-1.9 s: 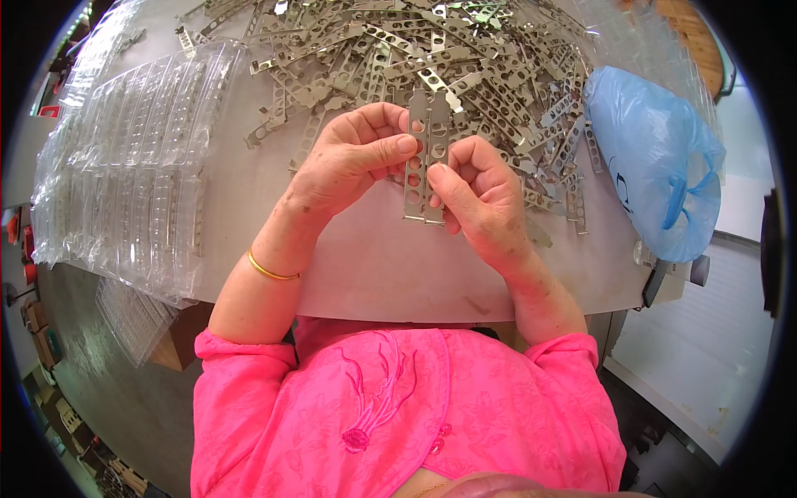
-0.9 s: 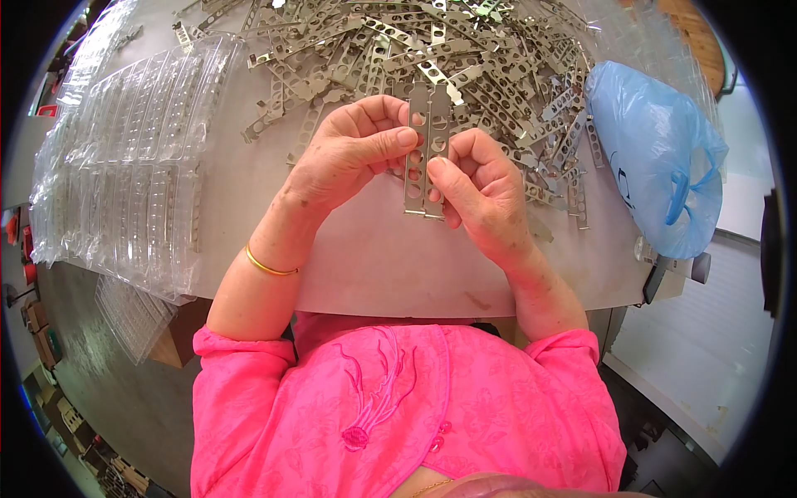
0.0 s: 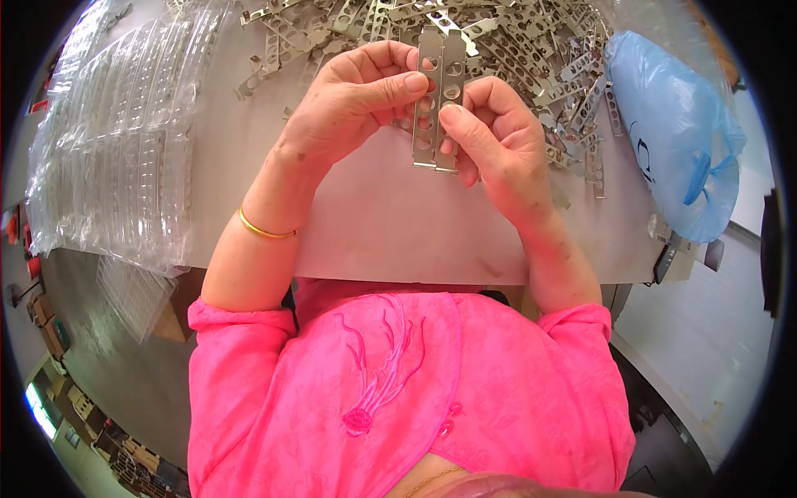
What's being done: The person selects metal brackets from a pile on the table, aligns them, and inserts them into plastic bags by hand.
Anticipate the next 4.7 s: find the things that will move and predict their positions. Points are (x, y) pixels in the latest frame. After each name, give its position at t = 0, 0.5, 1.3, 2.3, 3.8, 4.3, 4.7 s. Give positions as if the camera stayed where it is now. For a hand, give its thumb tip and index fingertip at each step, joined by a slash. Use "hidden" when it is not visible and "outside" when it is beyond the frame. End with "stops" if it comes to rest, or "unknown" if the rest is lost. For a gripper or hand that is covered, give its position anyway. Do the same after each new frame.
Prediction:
metal bracket with round holes: (426, 100) (426, 99) (414, 89) (425, 102) (399, 64) (399, 70) (407, 77)
metal bracket with round holes: (450, 102) (449, 101) (463, 93) (432, 102) (399, 64) (399, 70) (407, 77)
left hand: (417, 74)/(427, 65) (418, 76)/(427, 67) (414, 68)/(405, 65) (432, 84)/(418, 67) (399, 42)/(417, 71) (401, 45)/(411, 77) (413, 53)/(420, 85)
right hand: (452, 112)/(461, 118) (452, 112)/(461, 118) (465, 105)/(474, 111) (436, 117)/(441, 122) (658, 103)/(660, 94) (701, 133)/(704, 132) (675, 110)/(677, 103)

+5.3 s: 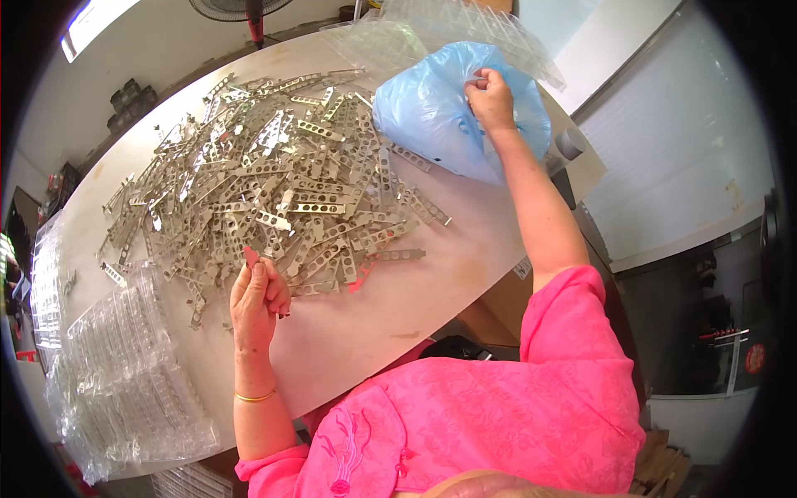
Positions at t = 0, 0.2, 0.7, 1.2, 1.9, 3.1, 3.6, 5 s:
metal bracket with round holes: (261, 276) (260, 277) (260, 281) (255, 280) (263, 278) (267, 282) (256, 283) (287, 288)
metal bracket with round holes: (261, 276) (260, 277) (260, 281) (255, 280) (263, 278) (267, 282) (256, 283) (287, 288)
small clear plastic bag: (474, 85) (487, 84) (381, 143) (281, 207) (295, 211) (316, 209) (311, 213) (319, 205)
left hand: (257, 263)/(272, 276) (257, 263)/(271, 276) (256, 262)/(269, 278) (248, 264)/(269, 269) (277, 265)/(279, 269) (272, 262)/(285, 266) (263, 263)/(271, 264) (276, 269)/(305, 265)
right hand: (466, 86)/(472, 77) (488, 82)/(498, 73) (423, 123)/(434, 98) (305, 194)/(307, 172) (324, 189)/(320, 166) (314, 207)/(317, 207) (307, 214)/(309, 215) (317, 200)/(320, 208)

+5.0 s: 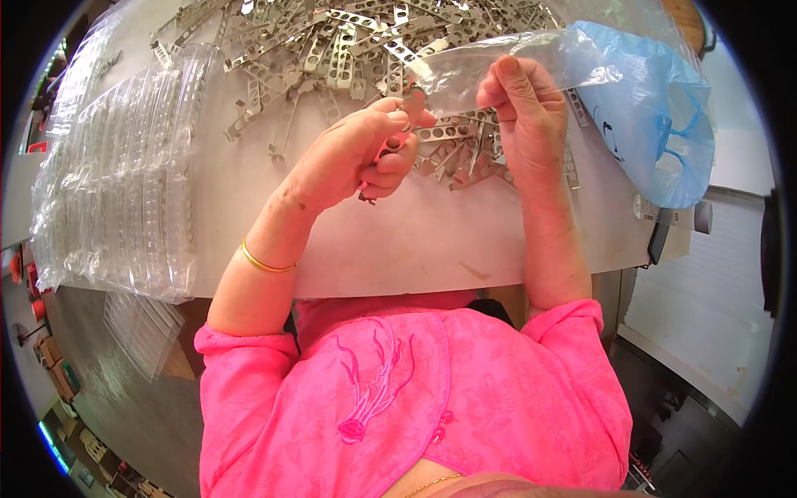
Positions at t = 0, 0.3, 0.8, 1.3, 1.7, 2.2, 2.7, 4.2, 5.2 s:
metal bracket with round holes: (395, 139) (403, 150) (403, 153) (425, 136) (433, 130) (426, 116) (424, 127) (438, 122) (420, 111)
metal bracket with round holes: (395, 139) (403, 150) (403, 153) (425, 136) (433, 130) (426, 116) (424, 127) (438, 122) (420, 111)
small clear plastic bag: (508, 71) (496, 72) (476, 72) (504, 70) (488, 82) (474, 65) (470, 91) (454, 112) (435, 98)
left hand: (399, 107)/(434, 126) (394, 94)/(447, 134) (405, 117)/(422, 153) (412, 128)/(431, 121) (421, 143)/(432, 92) (416, 134)/(421, 111) (422, 141)/(434, 103) (420, 148)/(428, 106) (411, 136)/(418, 117)
right hand: (512, 64)/(499, 75) (488, 80)/(481, 87) (436, 118)/(436, 110) (441, 110)/(444, 105) (423, 136)/(426, 130) (444, 108)/(427, 89) (417, 150)/(408, 138) (442, 142)/(420, 84) outside

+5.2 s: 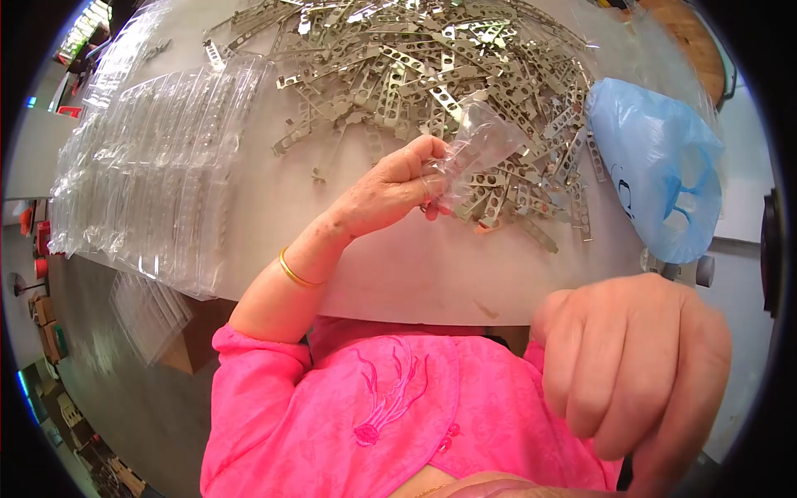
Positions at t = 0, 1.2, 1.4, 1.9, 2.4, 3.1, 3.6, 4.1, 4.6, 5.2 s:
metal bracket with round holes: (458, 159) (454, 150) (447, 146) (440, 131) (444, 137) (453, 131) (466, 117) (474, 102) (464, 107) (467, 107)
metal bracket with round holes: (458, 159) (454, 150) (447, 146) (440, 131) (444, 137) (453, 131) (466, 117) (474, 102) (464, 107) (467, 107)
small clear plastic bag: (473, 149) (466, 143) (460, 131) (441, 128) (445, 134) (449, 139) (459, 126) (457, 111) (453, 117) (459, 118)
left hand: (448, 182)/(456, 165) (442, 174)/(452, 153) (438, 166)/(446, 145) (433, 155)/(438, 131) (437, 161)/(445, 145) (422, 139)/(424, 128) (412, 130)/(412, 122) (377, 108)/(384, 103) (415, 128)/(412, 116) (415, 136)/(404, 128)
right hand: outside (679, 403)/(686, 373) (582, 94)/(576, 69) (468, 121)/(464, 102) (457, 131)/(456, 117) (464, 124)/(473, 131) (491, 96)/(501, 113) (510, 76)/(517, 94) (492, 87)/(501, 103) (492, 87)/(501, 104)

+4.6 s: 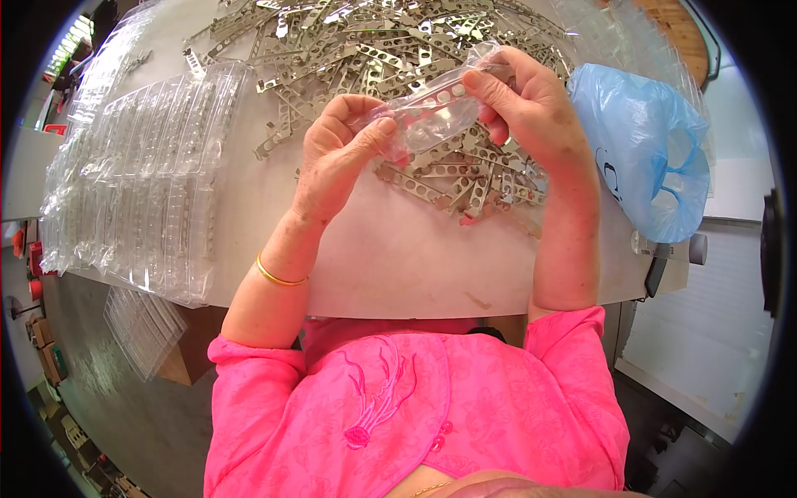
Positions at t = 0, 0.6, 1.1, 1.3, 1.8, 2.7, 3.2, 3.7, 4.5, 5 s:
metal bracket with round holes: (441, 97) (444, 97) (442, 102) (440, 101) (441, 100) (429, 109) (432, 123) (467, 124) (218, 71) (21, 243)
metal bracket with round holes: (441, 97) (444, 97) (442, 102) (440, 101) (441, 100) (429, 109) (432, 123) (467, 124) (218, 71) (21, 243)
small clear plastic bag: (431, 108) (436, 109) (433, 111) (430, 110) (432, 110) (421, 114) (429, 127) (467, 124) (217, 60) (23, 240)
left hand: (393, 122)/(390, 111) (394, 130)/(383, 122) (383, 118)/(368, 124) (376, 117)/(360, 124) (387, 122)/(385, 113) (377, 124)/(358, 133) (383, 130)/(366, 137) (436, 151)/(435, 118) (200, 131)/(203, 110) (30, 246)/(30, 240)
right hand: (468, 75)/(478, 91) (467, 75)/(478, 92) (459, 90)/(469, 87) (461, 89)/(465, 84) (470, 76)/(475, 76) (451, 86)/(460, 79) (466, 100)/(478, 89) (497, 126)/(508, 112) (535, 158)/(558, 65) (658, 203)/(691, 158)

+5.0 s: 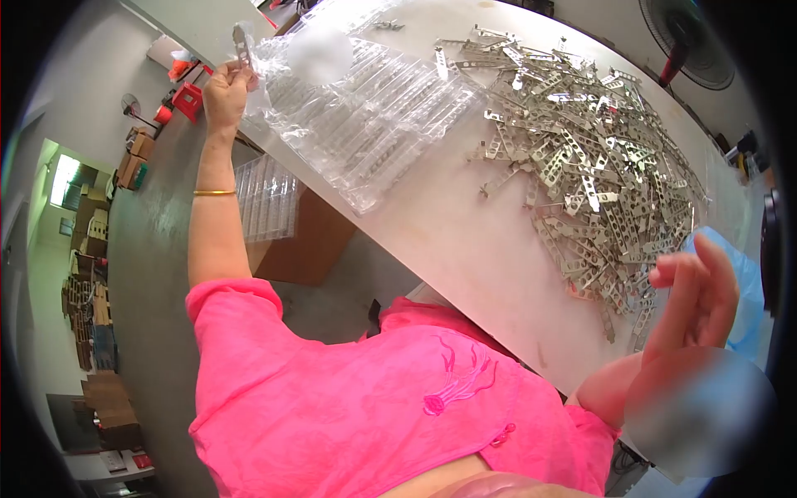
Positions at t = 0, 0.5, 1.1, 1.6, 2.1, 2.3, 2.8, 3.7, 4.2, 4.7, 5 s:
metal bracket with round holes: (244, 56) (355, 41) hidden hidden hidden hidden hidden hidden hidden hidden hidden
metal bracket with round holes: (244, 56) (355, 41) hidden hidden hidden hidden hidden hidden hidden hidden hidden
small clear plastic bag: (247, 56) (353, 46) hidden hidden hidden hidden hidden hidden hidden hidden hidden
metal bracket with round holes: hidden hidden hidden hidden hidden hidden hidden hidden hidden (559, 125) (607, 189)
left hand: (251, 65)/(252, 63) (352, 51)/(348, 52) (366, 67)/(364, 67) (367, 71)/(368, 71) (412, 75)/(403, 77) (502, 169)/(474, 170) (527, 314)/(506, 303) (517, 133)/(512, 129) (521, 131)/(516, 120) (541, 133)/(540, 132) (587, 199)/(586, 198)
right hand: (684, 260)/(701, 232) (641, 224)/(651, 203) (642, 220)/(649, 208) (638, 222)/(648, 208) (684, 270)/(695, 262) (703, 382)/(710, 349) outside/(670, 488) unknown

